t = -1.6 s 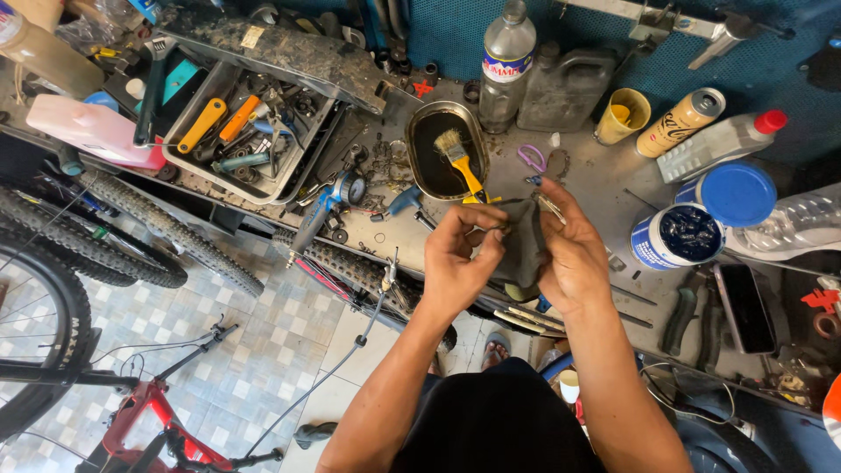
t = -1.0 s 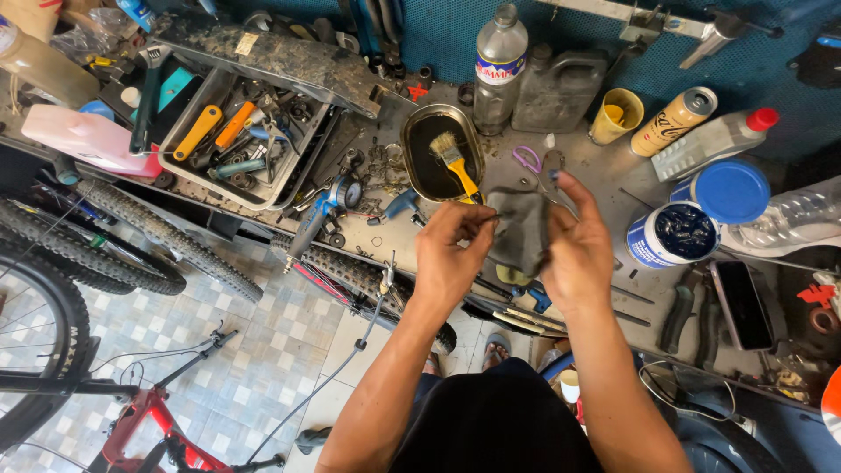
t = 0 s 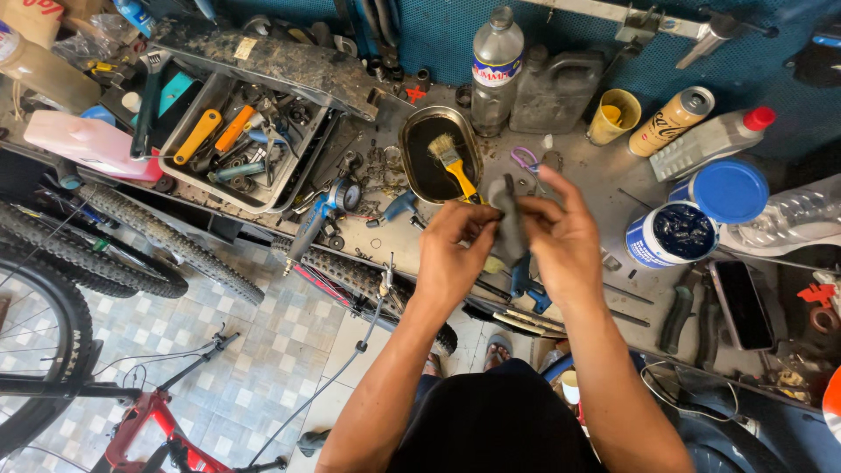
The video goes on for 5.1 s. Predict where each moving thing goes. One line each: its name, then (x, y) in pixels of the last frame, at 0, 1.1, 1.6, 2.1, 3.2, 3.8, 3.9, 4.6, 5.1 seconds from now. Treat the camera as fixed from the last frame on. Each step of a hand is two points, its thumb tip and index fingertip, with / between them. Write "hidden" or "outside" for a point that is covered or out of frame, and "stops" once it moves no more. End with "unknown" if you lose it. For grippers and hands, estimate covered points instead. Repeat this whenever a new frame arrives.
dark grey-green rag: (507, 223) (627, 210) (568, 221) (553, 224) (509, 256) (495, 251) (499, 240) (487, 230) (486, 262)
small metal pivot washer: hidden hidden (451, 256) hidden hidden hidden hidden hidden (476, 210)
left hand: (488, 228)/(488, 212) (481, 248)/(484, 245) (448, 263)/(434, 250) (449, 260)/(442, 250) (501, 238)/(500, 223) (492, 236)/(498, 213) (492, 227)/(487, 200) (477, 231)/(486, 209) (473, 216)/(473, 210)
right hand: (522, 223)/(540, 172) (652, 204)/(692, 164) (615, 202)/(650, 160) (587, 209)/(619, 158) (514, 233)/(510, 172) (514, 230)/(520, 173) (515, 225)/(529, 167) (491, 231)/(519, 164) (504, 210)/(525, 157)

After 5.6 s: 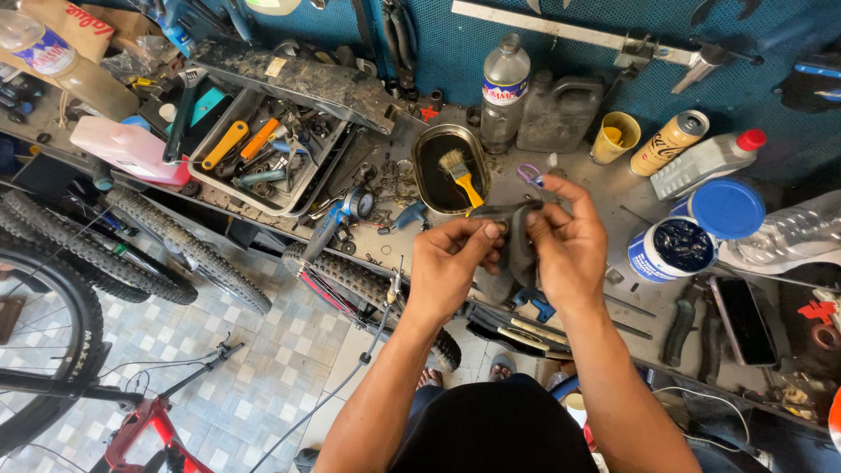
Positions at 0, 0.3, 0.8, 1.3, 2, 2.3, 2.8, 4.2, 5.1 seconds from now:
dark grey-green rag: (510, 250) (498, 241) (513, 271) (519, 271) (516, 269) (514, 250) (555, 231) (613, 336) (613, 336)
left hand: (492, 229)/(500, 229) (494, 228)/(501, 238) (492, 248)/(495, 230) (502, 250)/(508, 234) (503, 244)/(504, 223) (503, 245)/(502, 232) (485, 235)/(484, 229) (499, 303)/(506, 285) (526, 292)/(524, 289)
right hand: (529, 217)/(546, 179) (507, 243)/(532, 184) (521, 239)/(531, 192) (536, 241)/(534, 208) (535, 233)/(542, 202) (533, 233)/(550, 200) (607, 197)/(646, 163) (543, 316)/(533, 273) (612, 288)/(623, 253)

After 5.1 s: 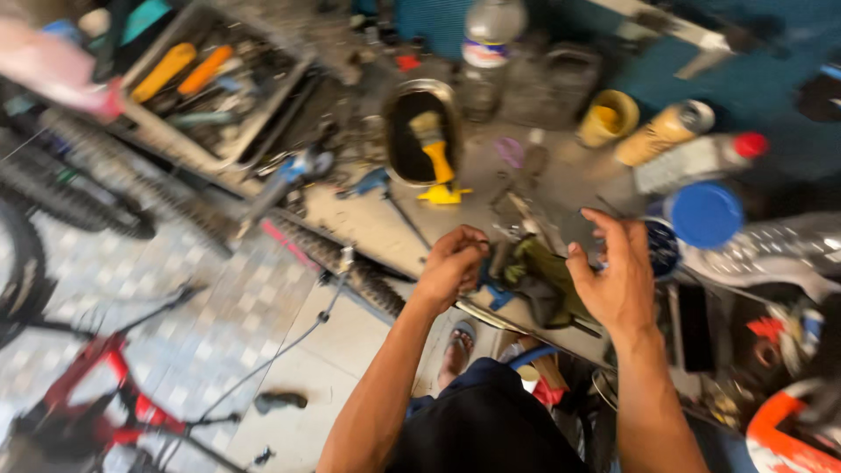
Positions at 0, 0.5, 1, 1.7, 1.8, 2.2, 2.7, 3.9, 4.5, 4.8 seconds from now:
left hand: (483, 250)/(482, 246) (577, 236)/(565, 253) (576, 240)/(561, 259) (387, 336)/(386, 353) (322, 381)/(325, 397) outside outside outside stops
right hand: (572, 251)/(589, 214) (611, 278)/(638, 249) (623, 292)/(651, 271) (501, 378)/(498, 314) (388, 422)/(373, 358) outside outside outside stops

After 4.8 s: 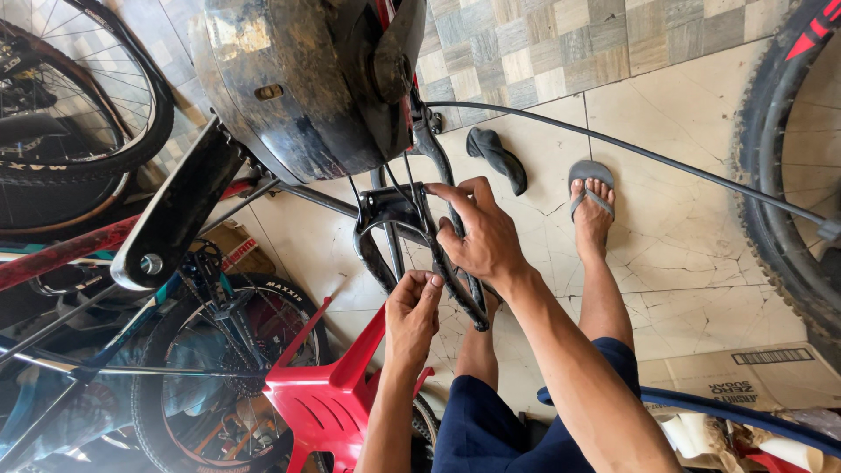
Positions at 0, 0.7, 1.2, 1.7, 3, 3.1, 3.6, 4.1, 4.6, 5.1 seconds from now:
small metal pivot washer: hidden hidden (430, 285) (433, 285) (414, 291) (414, 291) (416, 292) (373, 302) hidden hidden
left hand: (436, 277)/(439, 284) (438, 277)/(440, 285) (374, 243)/(430, 225) (360, 238)/(437, 204) (355, 262)/(406, 259) (355, 262)/(405, 259) (364, 261)/(407, 260) (342, 278)/(365, 269) (340, 305)/(353, 299) (350, 306)/(361, 297)
right hand: (446, 222)/(433, 187) (442, 225)/(429, 197) (464, 253)/(466, 204) (440, 273)/(429, 233) (444, 223)/(461, 161) (443, 224)/(454, 157) (461, 225)/(479, 156) (430, 260)/(421, 213) (364, 229)/(349, 180) (413, 203)/(401, 171)

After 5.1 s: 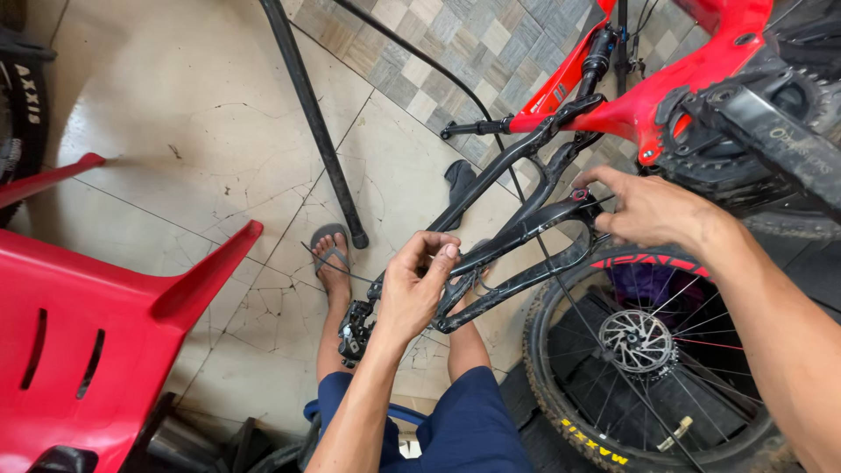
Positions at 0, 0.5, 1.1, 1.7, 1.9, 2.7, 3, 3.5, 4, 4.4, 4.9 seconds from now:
right hand: (598, 224)/(580, 185) (612, 222)/(593, 182) (624, 218)/(599, 176) (610, 224)/(591, 181) (610, 226)/(592, 182) (631, 212)/(597, 177) (634, 203)/(592, 179) (642, 203)/(601, 173) (639, 204)/(600, 171) (636, 205)/(595, 178) (632, 201)/(604, 183)

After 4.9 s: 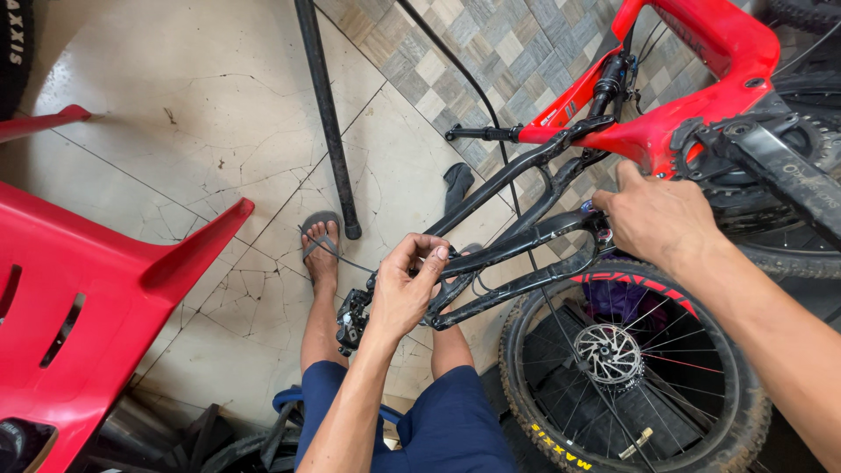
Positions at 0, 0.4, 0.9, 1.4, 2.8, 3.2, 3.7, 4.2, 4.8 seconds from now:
black bicycle swingarm: (522, 260) (522, 260) (522, 260) (522, 260) (522, 260) (522, 260) (522, 260) (522, 260) (530, 224)
left hand: (444, 249)/(444, 248) (444, 249)/(445, 247) (441, 250)/(443, 244) (500, 185)/(531, 179) (482, 192)/(504, 204) (490, 204)/(501, 210) (473, 218)/(472, 215) (480, 235)/(464, 218) (562, 209)/(585, 176)
right hand: (621, 220)/(596, 202) (615, 224)/(591, 204) (607, 220)/(585, 194) (575, 242)/(575, 211) (574, 183)/(569, 176) (565, 186)/(577, 184) (578, 190)/(574, 188) (577, 297)/(569, 279) (492, 259)/(497, 241)

